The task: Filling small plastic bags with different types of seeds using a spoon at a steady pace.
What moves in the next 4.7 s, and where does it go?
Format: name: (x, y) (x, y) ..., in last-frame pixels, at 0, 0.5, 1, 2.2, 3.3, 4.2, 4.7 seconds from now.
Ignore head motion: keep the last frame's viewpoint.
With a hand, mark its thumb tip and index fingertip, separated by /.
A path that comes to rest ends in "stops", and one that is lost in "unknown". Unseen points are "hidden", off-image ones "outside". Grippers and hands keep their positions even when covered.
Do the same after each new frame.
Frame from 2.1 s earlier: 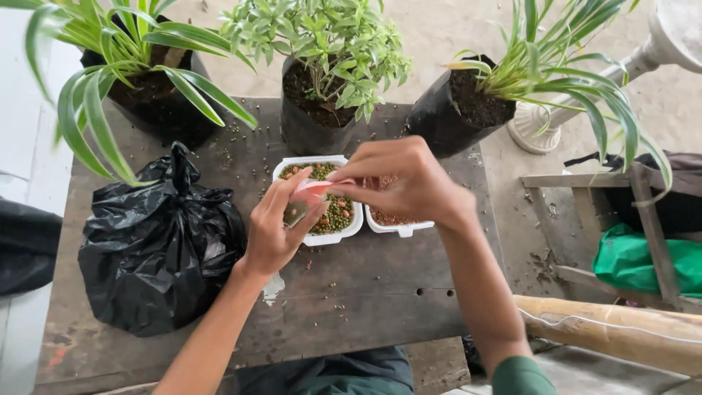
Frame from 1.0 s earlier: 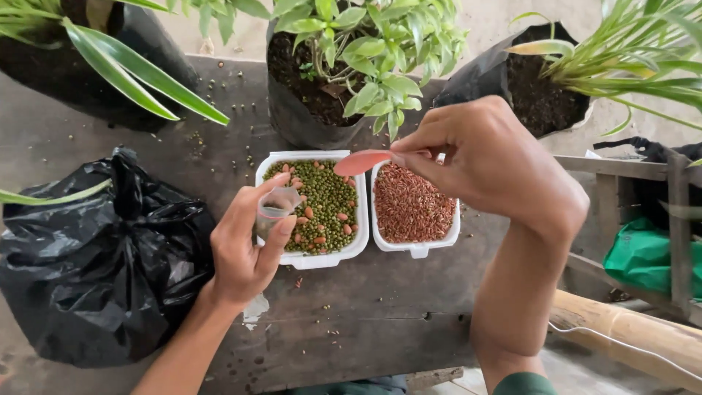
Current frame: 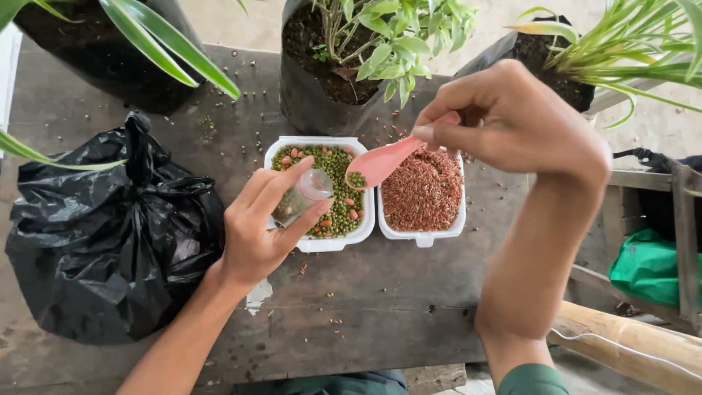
pink plastic spoon: (399, 150) (348, 176) (412, 164) (376, 168) (322, 200) (403, 148) (386, 151)
small clear zip bag: (303, 195) (300, 202) (291, 192) (291, 191) (299, 213) (294, 201) (284, 197)
left hand: (323, 204)/(308, 166) (327, 209)/(310, 167) (309, 199)/(297, 154) (311, 201)/(291, 163) (327, 220)/(310, 172) (314, 214)/(294, 164) (288, 209)/(292, 166)
right hand: (416, 138)/(415, 137) (357, 170)/(360, 172) (441, 160)/(435, 157) (390, 147)/(392, 163) (336, 197)/(335, 200) (429, 157)/(435, 150) (404, 137)/(401, 145)

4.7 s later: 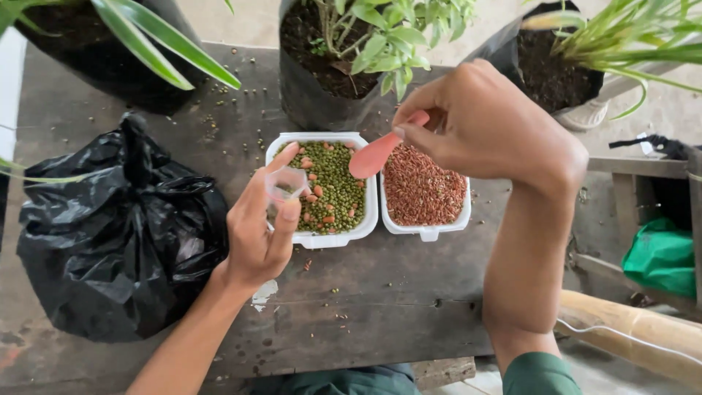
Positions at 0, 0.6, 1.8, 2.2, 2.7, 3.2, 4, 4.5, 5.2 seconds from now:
pink plastic spoon: (386, 144) (367, 153) (338, 171) (289, 201) (383, 156) (386, 144) (377, 148) (395, 131) (311, 184)
small clear zip bag: (284, 193) (288, 192) (299, 205) (285, 201) (274, 189) (255, 198) (257, 191) (300, 204) (297, 201)
left hand: (289, 205)/(292, 162) (298, 202)/(290, 157) (327, 212)/(301, 165) (311, 209)/(288, 161) (286, 189)/(300, 151) (230, 161)/(312, 168) (249, 176)/(293, 162) (328, 209)/(307, 171) (324, 208)/(303, 164)
right hand: (405, 129)/(401, 137) (386, 133)/(394, 156) (350, 160)/(352, 150) (316, 204)/(313, 206) (419, 163)/(414, 149) (406, 131)/(399, 132) (397, 132)/(398, 152) (415, 113)/(419, 113) (319, 166)/(330, 170)

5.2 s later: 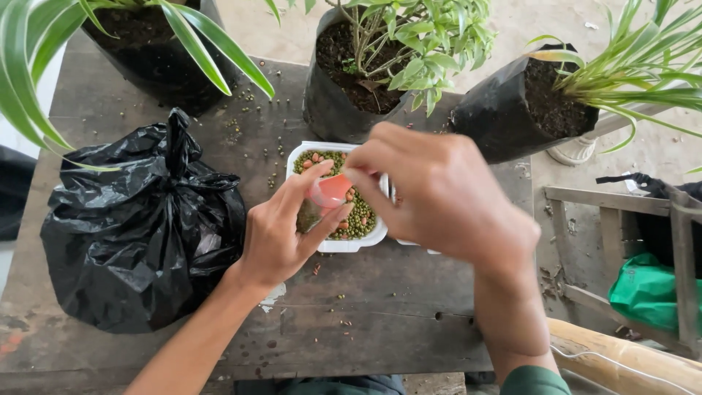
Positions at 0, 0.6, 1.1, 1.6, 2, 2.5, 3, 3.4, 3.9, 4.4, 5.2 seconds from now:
pink plastic spoon: (341, 184) (369, 176) (439, 134) (418, 161) (409, 151) (398, 156) (418, 154) (398, 168) (318, 213) (380, 195) (412, 171)
small clear zip bag: (318, 203) (311, 205) (312, 177) (312, 179) (315, 181) (302, 176) (306, 204) (333, 212) (318, 225) (318, 208) (300, 189)
left hand: (343, 212)/(327, 169) (340, 214)/(319, 169) (344, 204)/(312, 145) (345, 208)/(311, 151) (343, 207)/(313, 153) (314, 185)/(310, 158) (335, 210)/(321, 174) (357, 224)/(340, 181) (352, 238)/(341, 192) (344, 220)/(333, 180) (318, 196)/(316, 164)
right hand: (350, 168)/(360, 173) (388, 184)/(388, 177) (463, 120)/(468, 125) (422, 148)/(424, 154) (420, 136)/(423, 148) (409, 145)/(408, 150) (435, 139)/(436, 145) (417, 152)/(415, 152) (333, 222)/(333, 219) (391, 202)/(399, 186) (432, 154)/(427, 170)

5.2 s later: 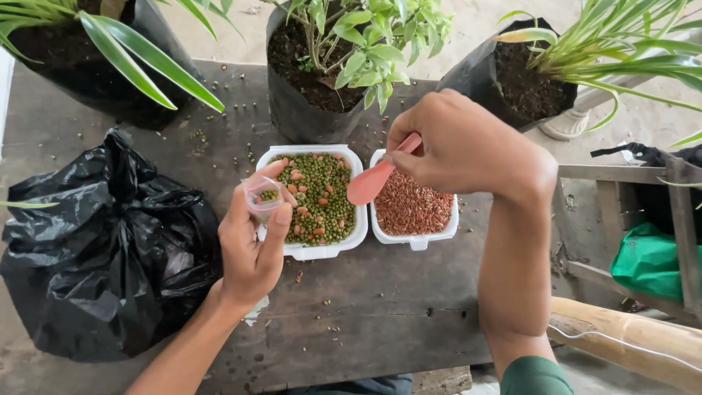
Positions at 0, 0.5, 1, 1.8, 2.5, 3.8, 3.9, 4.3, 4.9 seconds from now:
pink plastic spoon: (383, 170) (361, 182) (383, 162) (339, 199) (311, 214) (388, 153) (386, 158) (363, 163) (331, 144)
small clear zip bag: (264, 200) (272, 205) (299, 219) (305, 229) (297, 230) (285, 201) (284, 203) (284, 202) (260, 205)
left hand: (283, 206)/(281, 171) (295, 211)/(279, 175) (320, 231)/(305, 190) (326, 239)/(314, 198) (321, 237)/(306, 195) (315, 217)/(280, 170) (317, 222)/(279, 172) (318, 218)/(283, 170) (289, 211)/(271, 177)
right hand: (400, 151)/(399, 167) (387, 161)/(374, 180) (396, 147)/(398, 150) (352, 189)/(354, 190) (320, 221)/(318, 206) (397, 143)/(406, 144) (393, 148)/(388, 142) (366, 154)/(363, 144) (334, 134)/(339, 136)

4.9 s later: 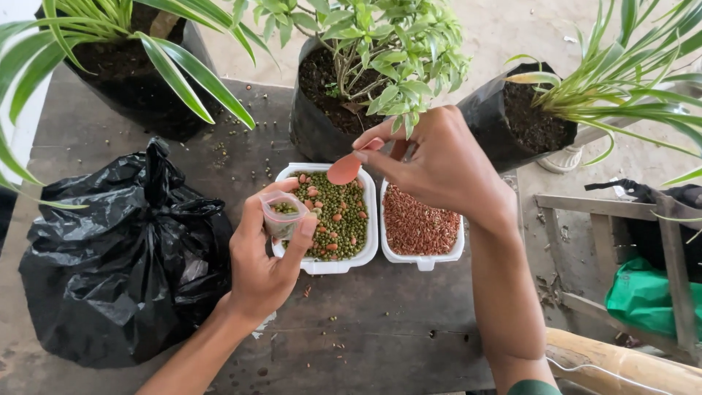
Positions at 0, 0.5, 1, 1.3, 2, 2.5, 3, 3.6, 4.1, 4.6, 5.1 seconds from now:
pink plastic spoon: (354, 161) (367, 157) (371, 169) (330, 225) (413, 233) (379, 238) (378, 230) (378, 238) stops
small clear zip bag: (282, 215) (292, 221) (310, 236) (301, 237) (313, 205) (315, 205) (319, 213) (388, 299) (391, 312) (390, 305) (376, 312)
left hand: (310, 222)/(294, 189) (322, 226)/(310, 212) (336, 242)/(324, 211) (333, 242)/(317, 204) (338, 233)/(318, 180) (341, 231)/(323, 186) (342, 237)/(325, 189) (385, 318)/(393, 260) (405, 353)/(400, 286) (378, 342)/(383, 306) (378, 319)/(378, 303)
right hand: (357, 153)/(360, 154) (369, 146)/(410, 176) (375, 154)/(384, 157) (337, 234)/(338, 226) (416, 243)/(423, 249) (396, 251)/(393, 258) (399, 244)/(394, 248) (407, 320)/(407, 282) (405, 313)/(402, 306) (393, 310)/(394, 303) (395, 314)/(393, 309)

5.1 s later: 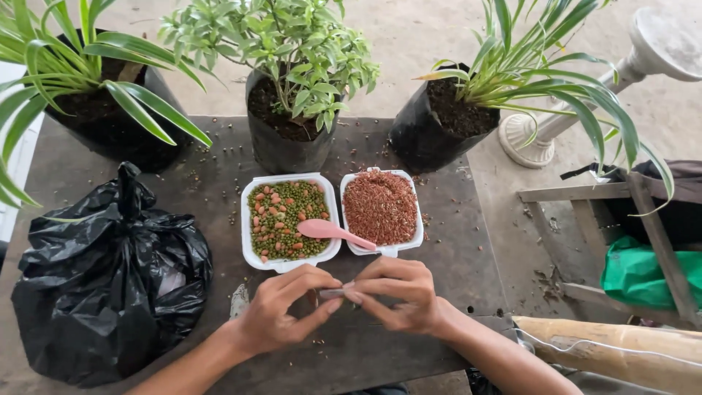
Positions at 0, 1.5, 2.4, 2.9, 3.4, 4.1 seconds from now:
small clear zip bag: (333, 295) (342, 303) (344, 306) (351, 294) (351, 290) (344, 300)
left hand: (338, 302)/(336, 287) (336, 296)/(339, 292) (327, 300)/(332, 298) (355, 325)/(345, 295) (342, 305)/(344, 287) (334, 298)/(337, 290)
right hand: (349, 293)/(348, 289) (350, 296)/(352, 291) (360, 302)/(369, 305) (353, 310)/(361, 313) (348, 307)/(345, 298) (343, 297)/(354, 290)

